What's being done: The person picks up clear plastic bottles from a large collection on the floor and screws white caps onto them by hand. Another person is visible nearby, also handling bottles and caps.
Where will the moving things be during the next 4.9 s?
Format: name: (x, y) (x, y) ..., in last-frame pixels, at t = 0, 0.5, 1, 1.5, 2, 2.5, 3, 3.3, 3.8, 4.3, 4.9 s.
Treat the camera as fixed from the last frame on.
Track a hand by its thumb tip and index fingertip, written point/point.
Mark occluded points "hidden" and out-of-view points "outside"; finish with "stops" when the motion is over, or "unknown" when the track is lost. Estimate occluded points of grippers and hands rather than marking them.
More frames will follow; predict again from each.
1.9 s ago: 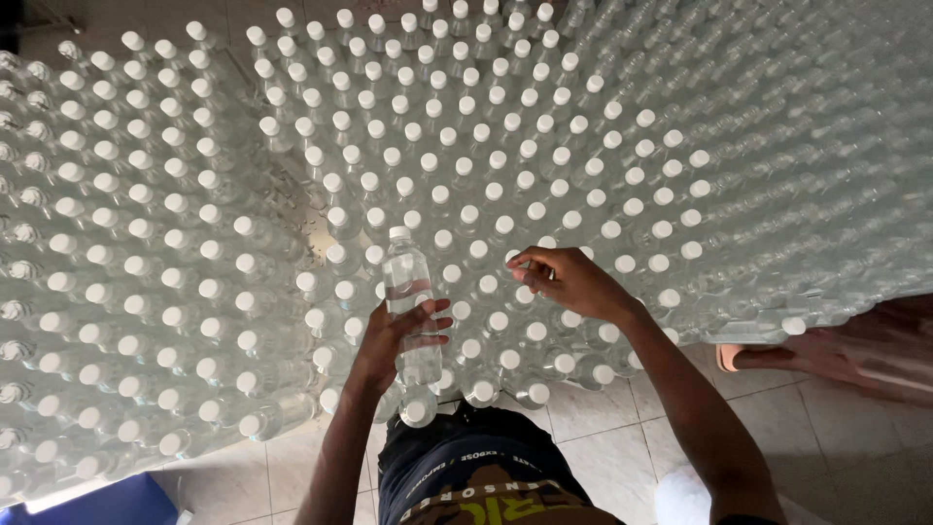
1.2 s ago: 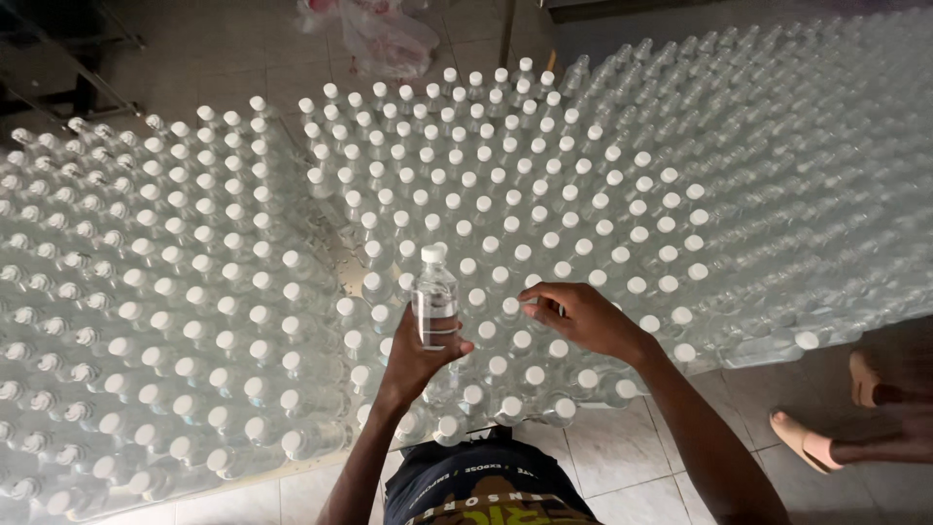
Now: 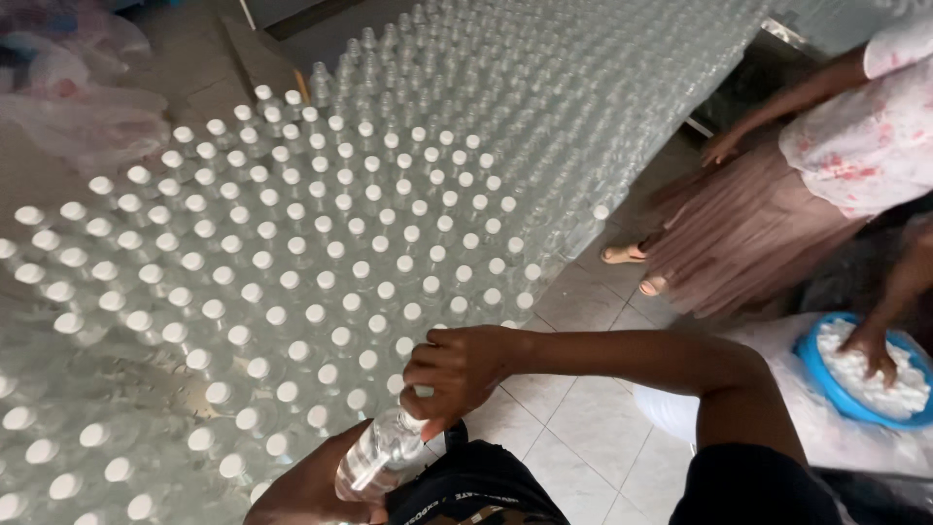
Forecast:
clear plastic bottle with white cap: (382, 452) (380, 445) (409, 405) (328, 418) (303, 498) (104, 422) (118, 402) (101, 401) stops
clear plastic bottle with white cap: (94, 328) (94, 328) (94, 328) (94, 328) (94, 328) (94, 328) (94, 328) (94, 328) (84, 346) (189, 399) (298, 394)
left hand: (390, 507)/(397, 424) (376, 449)/(370, 458) (403, 451)/(384, 386) (357, 462)/(343, 389) (323, 516)/(322, 433) (176, 427)/(26, 405) outside outside outside (253, 428)/(191, 377) (309, 378)/(315, 374)
right hand: (420, 440)/(410, 390) (423, 404)/(418, 370) (424, 344)/(443, 349) (330, 360)/(342, 352) (296, 387)/(346, 378) (73, 383)/(74, 372) (73, 389)/(77, 368) (53, 373)/(74, 362) (56, 340)/(62, 323) (148, 369)/(140, 362) (377, 312)/(364, 310)

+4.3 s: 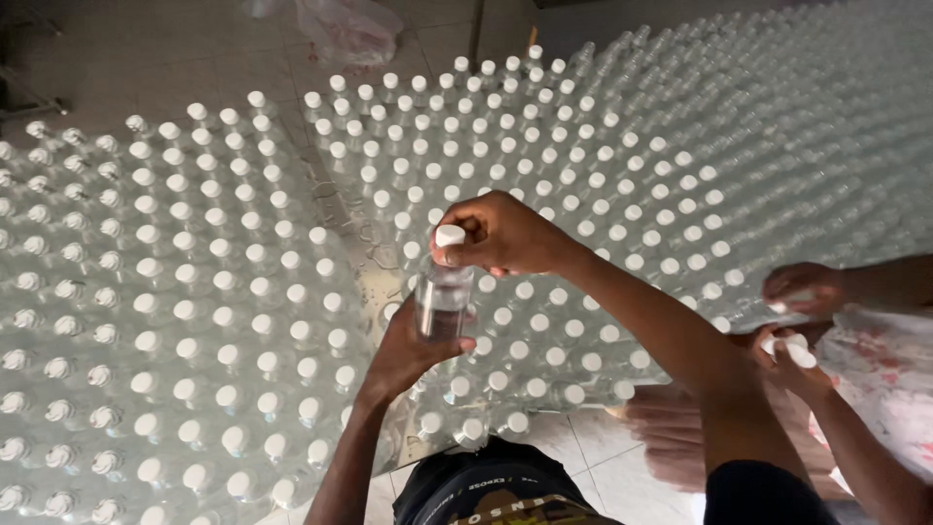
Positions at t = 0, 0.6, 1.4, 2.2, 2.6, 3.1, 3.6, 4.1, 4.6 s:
clear plastic bottle with white cap: (445, 292) (489, 330) (502, 346) (510, 423) (481, 356) (406, 295) (322, 193) (311, 223) (318, 226)
left hand: (478, 341)/(435, 274) (513, 322)/(499, 320) (521, 389)/(488, 330) (505, 475)/(533, 423) (493, 407)/(466, 338) (398, 332)/(385, 262) (217, 380)/(166, 334) (187, 516)/(154, 477) (241, 502)/(218, 465)
right hand: (447, 255)/(439, 246) (583, 297)/(567, 288) (545, 311)/(523, 297) (575, 427)/(568, 368) (520, 295)/(538, 301) (440, 237)/(437, 246) (305, 169)/(322, 162) (297, 213)/(314, 204) (339, 168)/(347, 154)

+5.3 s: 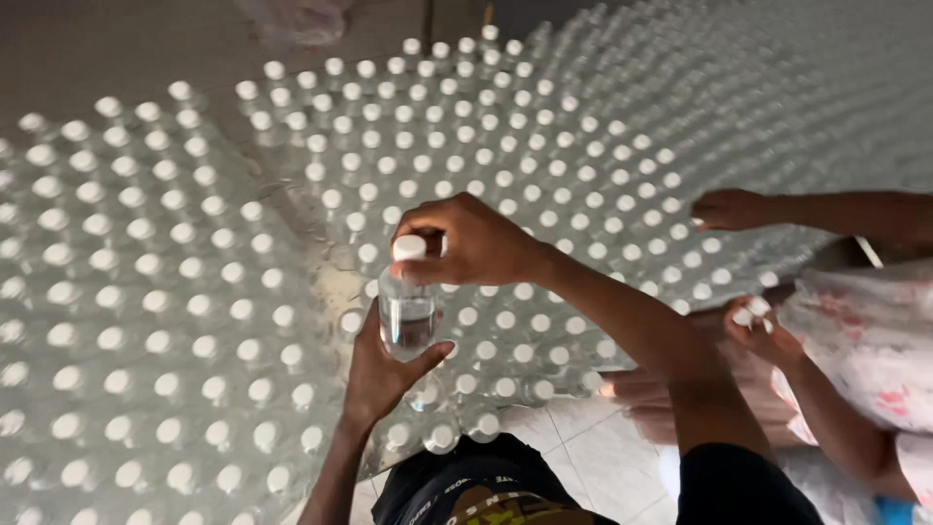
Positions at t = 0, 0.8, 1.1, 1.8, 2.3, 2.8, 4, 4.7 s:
clear plastic bottle with white cap: (410, 303) (474, 322) (464, 328) (407, 368) (403, 356) (499, 388) (555, 426) (472, 354)
left hand: (450, 348)/(400, 287) (505, 328)/(481, 315) (496, 335)/(470, 319) (461, 389)/(379, 347) (454, 374)/(387, 340) (502, 431)/(489, 363) (541, 472)/(558, 420) (464, 405)/(446, 334)
right hand: (396, 271)/(399, 253) (572, 300)/(559, 295) (544, 303)/(532, 301) (465, 306)/(453, 306) (492, 328)/(476, 326) (551, 372)/(539, 346) (628, 406)/(608, 363) (478, 306)/(517, 306)

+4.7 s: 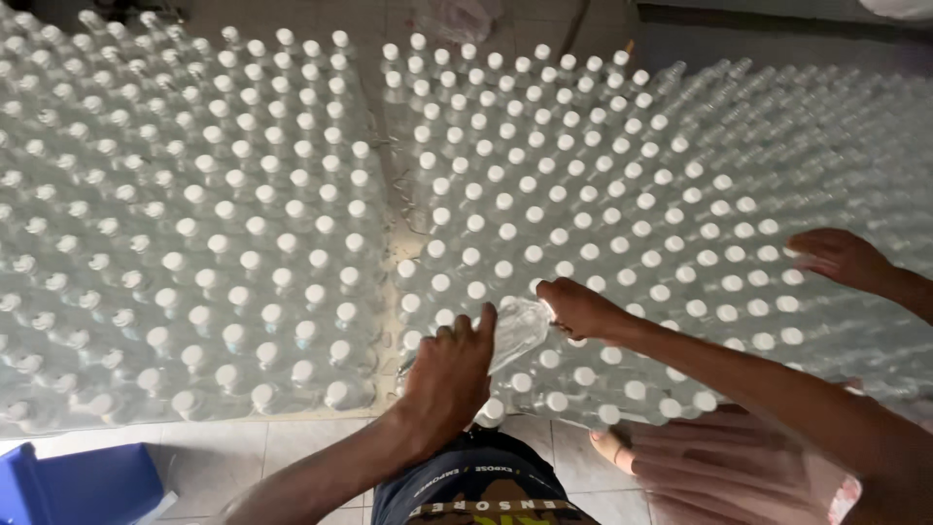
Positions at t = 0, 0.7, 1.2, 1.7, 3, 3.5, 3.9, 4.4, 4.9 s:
clear plastic bottle with white cap: (503, 338) (375, 104) (361, 136) stops
clear plastic bottle with white cap: (397, 99) (397, 99) (397, 99) (394, 102) (494, 308) (515, 296) (517, 340) (490, 368) (473, 384)
left hand: (478, 379)/(487, 309) (228, 229)/(166, 172) (156, 374)/(135, 348) (175, 353)/(177, 339) (512, 304)/(507, 307) (543, 339)/(516, 301) (526, 396)/(516, 330) (478, 420)/(489, 360) (461, 415)/(490, 381)
right hand: (525, 301)/(562, 316) (375, 77)/(391, 74) (354, 122)/(364, 120) (386, 86)/(400, 83) (621, 306)/(603, 305) (612, 303)/(597, 284) (574, 314)/(563, 296) (544, 369)/(543, 331) (538, 331)/(548, 344)

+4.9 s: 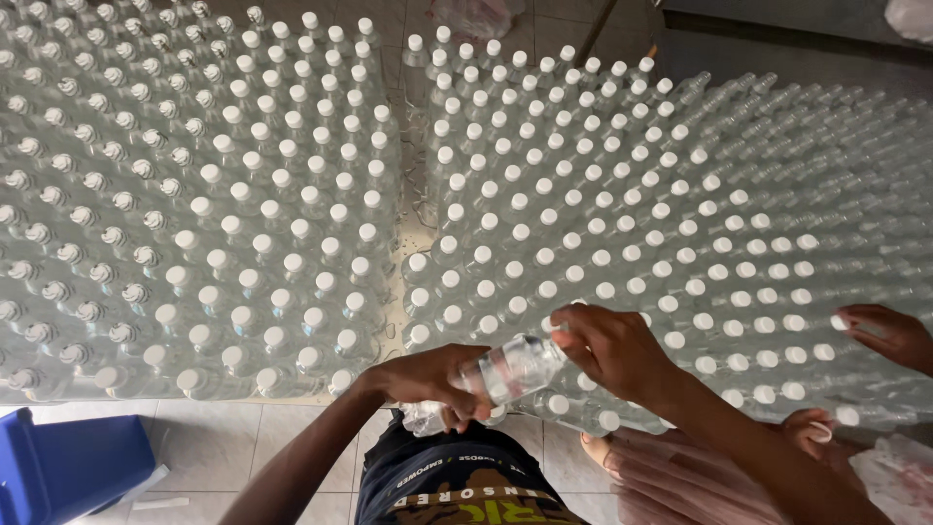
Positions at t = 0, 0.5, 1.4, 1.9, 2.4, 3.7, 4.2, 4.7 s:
clear plastic bottle with white cap: (488, 382) (468, 358) (403, 65) (384, 103) stops
clear plastic bottle with white cap: (415, 61) (415, 61) (415, 61) (415, 61) (426, 71) (497, 329) (505, 321) (536, 341)
left hand: (476, 413)/(505, 380) (470, 382)/(485, 358) (288, 229)/(235, 162) (270, 347)/(245, 308) (250, 341)/(237, 310) (515, 322)/(515, 315) (529, 315)/(525, 299) (551, 392)/(553, 349)
right hand: (559, 335)/(567, 348) (540, 286)/(547, 312) (409, 36)/(424, 29) (374, 93)/(387, 89) (411, 54)/(424, 47) (593, 289)/(578, 281) (594, 330)/(578, 323) (608, 335)/(600, 297)

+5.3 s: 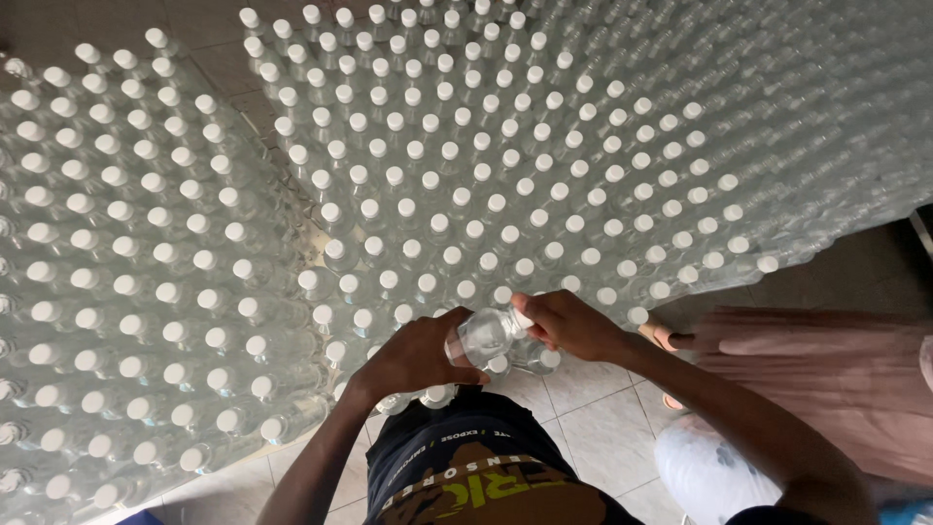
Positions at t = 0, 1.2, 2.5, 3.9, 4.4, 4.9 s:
clear plastic bottle with white cap: (481, 340) (450, 410) (481, 336) (220, 89) stops
left hand: (485, 384)/(475, 325) (444, 438)/(477, 426) (471, 366)/(474, 301) unknown
right hand: (514, 309)/(539, 327) (515, 400)/(525, 377) (524, 298)/(529, 313) (198, 79)/(210, 71) (264, 28)/(289, 32) (304, 169)/(305, 152)

